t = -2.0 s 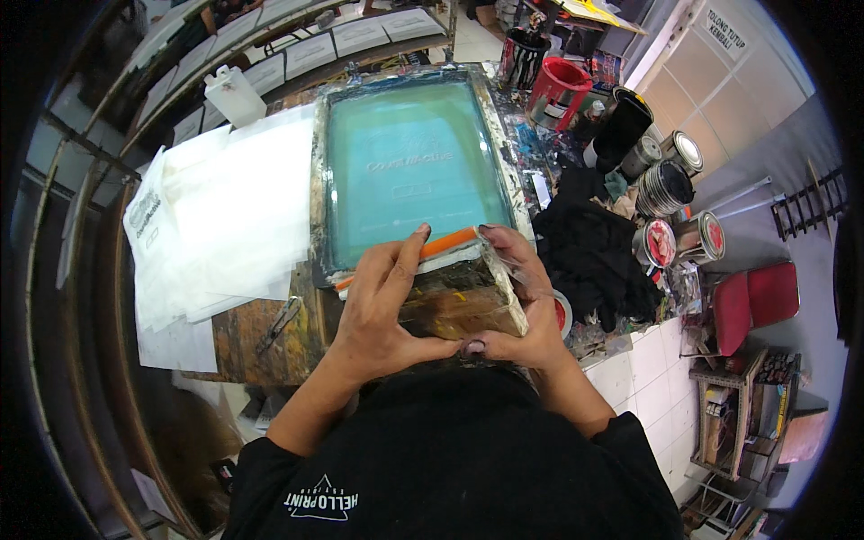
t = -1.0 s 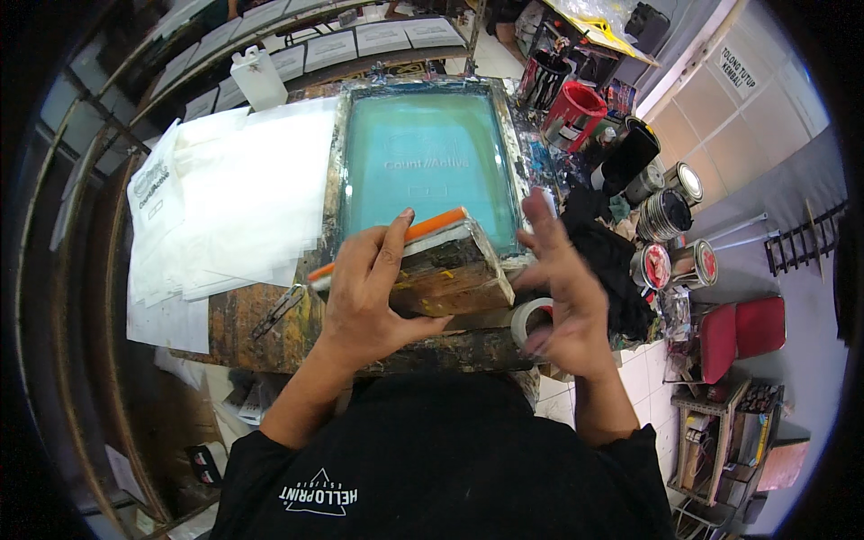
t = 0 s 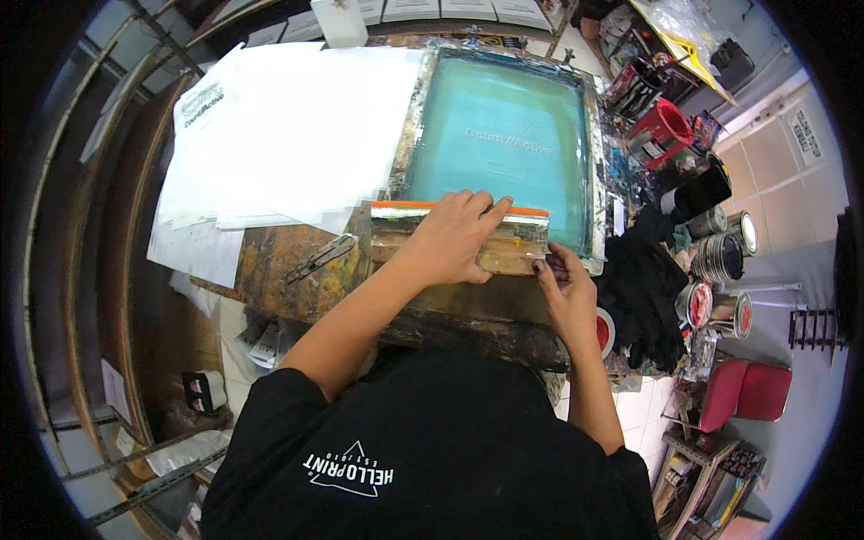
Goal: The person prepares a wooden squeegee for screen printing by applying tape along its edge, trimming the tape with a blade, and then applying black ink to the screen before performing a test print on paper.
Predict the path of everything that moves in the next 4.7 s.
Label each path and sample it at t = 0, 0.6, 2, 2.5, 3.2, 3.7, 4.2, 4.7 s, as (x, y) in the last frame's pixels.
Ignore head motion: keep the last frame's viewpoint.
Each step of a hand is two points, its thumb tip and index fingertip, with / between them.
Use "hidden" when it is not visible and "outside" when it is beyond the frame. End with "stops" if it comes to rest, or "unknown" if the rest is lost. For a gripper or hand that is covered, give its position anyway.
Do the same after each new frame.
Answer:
wooden squeegee with orange blade: (462, 240) (452, 240) (464, 244) (488, 247) (482, 250) (459, 234) stops
roll of clear tape with red core: (601, 332) (601, 332) (601, 332) (601, 332) (601, 332) (601, 332) (587, 335) (547, 295)
left hand: (483, 272)/(507, 202) (483, 277)/(497, 202) (359, 246)/(344, 182) (379, 263)/(389, 215) (403, 207)/(394, 215) (394, 212)/(369, 200) (442, 269)/(425, 230) (512, 328)/(519, 274)
right hand: (541, 265)/(551, 248) (521, 266)/(533, 259) (573, 296)/(570, 263) (602, 295)/(596, 265) (545, 284)/(550, 275) (513, 264)/(536, 260) (577, 369)/(582, 348) (532, 350)/(535, 322)

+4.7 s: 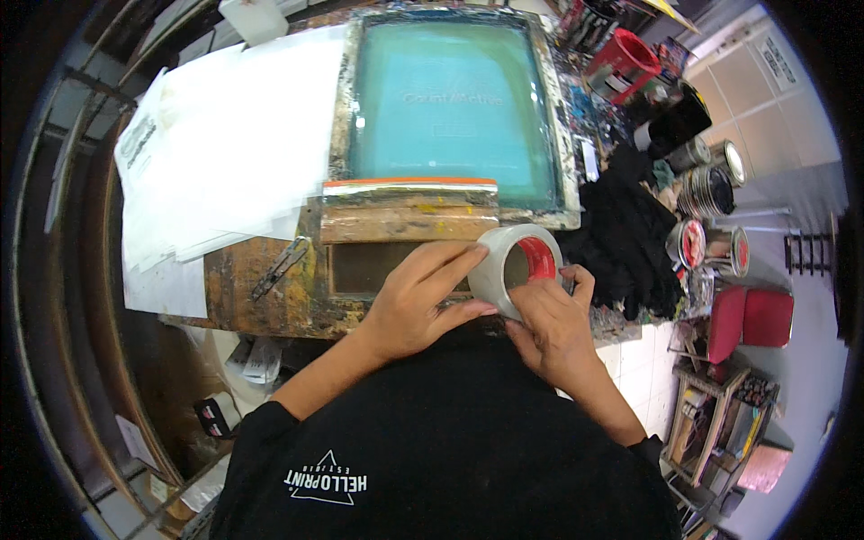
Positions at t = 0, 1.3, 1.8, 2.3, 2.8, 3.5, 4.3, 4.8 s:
roll of clear tape with red core: (517, 269) (569, 228) (657, 399) (658, 412) (571, 295) (564, 288) stops
strip of clear tape: hidden (419, 246) (319, 492) (318, 486) (275, 487) (290, 399) (409, 210) (409, 208)
left hand: (484, 312)/(481, 252) (227, 227)/(232, 229) (77, 400)/(69, 368) (76, 373)/(73, 339) (89, 362)/(92, 326) (110, 308)/(109, 287) (304, 193)/(305, 204) (312, 195)/(312, 204)
right hand: (513, 327)/(510, 299) (545, 246)/(585, 229) (561, 443)/(615, 450) (569, 397)/(620, 412) (545, 321)/(577, 295) (505, 436)/(496, 432) (509, 191)/(515, 208) (514, 196)/(521, 210)

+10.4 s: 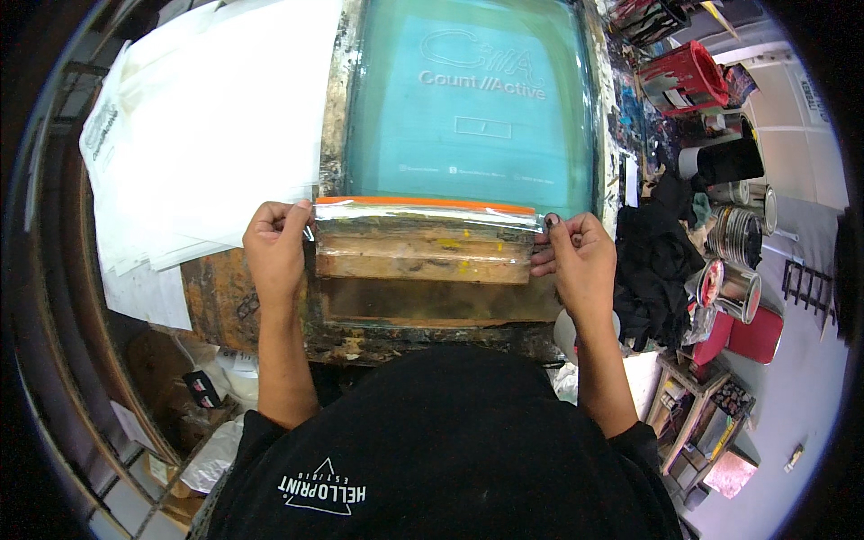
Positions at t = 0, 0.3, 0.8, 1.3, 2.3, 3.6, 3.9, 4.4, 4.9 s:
left hand: (303, 201)/(301, 216) (296, 203)/(294, 218) (298, 205)/(297, 220) (300, 206)/(299, 220) (302, 205)/(299, 219) (303, 202)/(302, 217) (307, 202)/(304, 215) (283, 205)/(271, 209) (455, 311)/(454, 244)
right hand: (551, 216)/(553, 233) (552, 216)/(556, 235) (549, 215)/(551, 232) (545, 216)/(548, 234) (543, 217)/(549, 234) (540, 215)/(548, 235) (536, 215)/(550, 236) (539, 214)/(560, 228) (488, 292)/(510, 226)

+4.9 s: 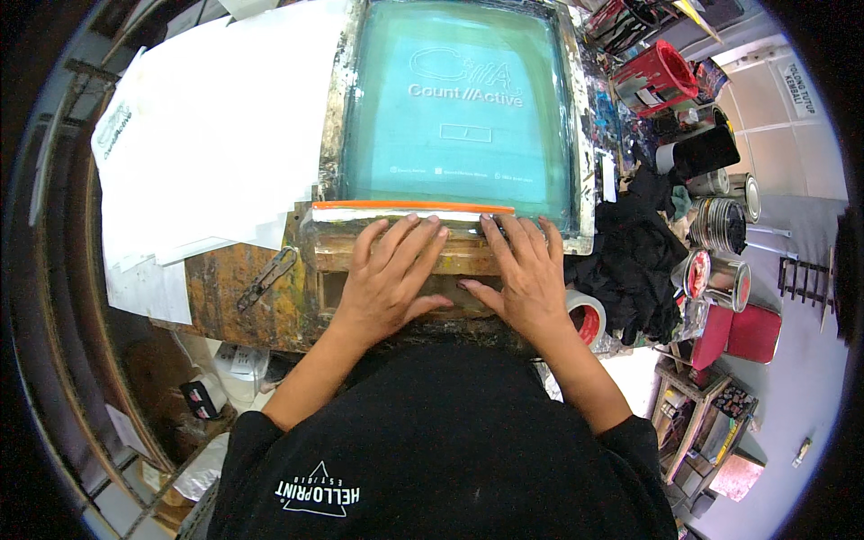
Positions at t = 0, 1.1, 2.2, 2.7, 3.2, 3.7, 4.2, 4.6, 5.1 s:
wooden squeegee with orange blade: (421, 238) (401, 236) (378, 235) (398, 247) (411, 235) (408, 235) (421, 269) (456, 274) (466, 231)
left hand: (442, 300)/(438, 234) (421, 280)/(422, 271) (426, 280)/(427, 268) (422, 283)/(423, 276) (430, 274)/(424, 254) (374, 262)/(404, 266) (420, 301)/(431, 275) (464, 314)/(473, 290) (470, 285)/(480, 260)
right hand: (473, 283)/(490, 217) (413, 236)/(401, 206) (358, 231)/(321, 197) (365, 260)/(330, 230) (467, 293)/(477, 217) (463, 277)/(499, 222) (489, 289)/(556, 235) (614, 248)/(625, 210) (606, 239)/(586, 221)

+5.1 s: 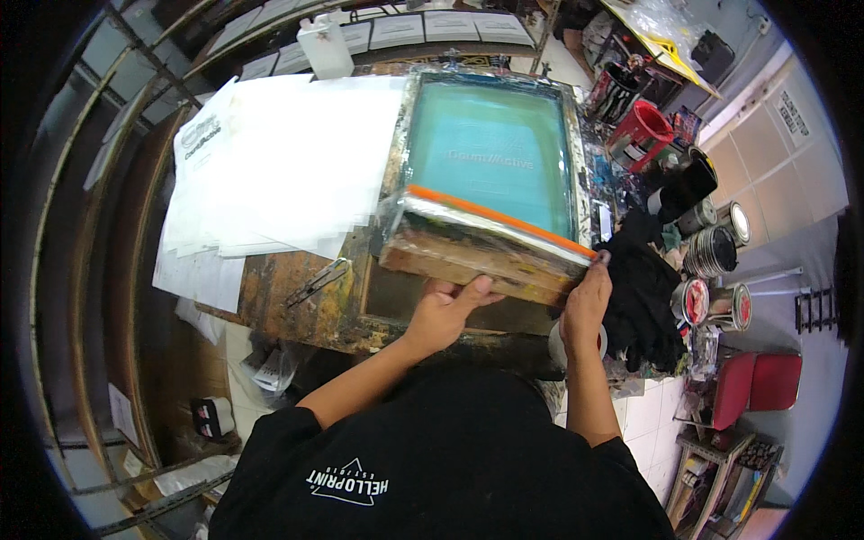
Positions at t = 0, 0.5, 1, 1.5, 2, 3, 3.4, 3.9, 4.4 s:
wooden squeegee with orange blade: (483, 251) (528, 255) (511, 294) (498, 288) (442, 247) (503, 236) (523, 253) (508, 242) (469, 187)
small black cloth: hidden hidden hidden hidden hidden (726, 291) (609, 243) (557, 193) (529, 277)
left hand: (484, 281)/(493, 268) (477, 264)/(430, 202) (414, 264)/(426, 250) (361, 269)/(451, 245) (408, 242)/(425, 224) (494, 228)/(487, 208) (534, 241)/(514, 215) (529, 239)/(505, 210) (455, 154)/(438, 140)
right hand: (598, 261)/(583, 252) (645, 268)/(619, 266) (618, 271)/(597, 273) (599, 264)/(581, 273) (669, 253)/(673, 246) (739, 285)/(731, 271) (624, 233)/(630, 218) (566, 185)/(571, 172) (542, 277)/(544, 268)

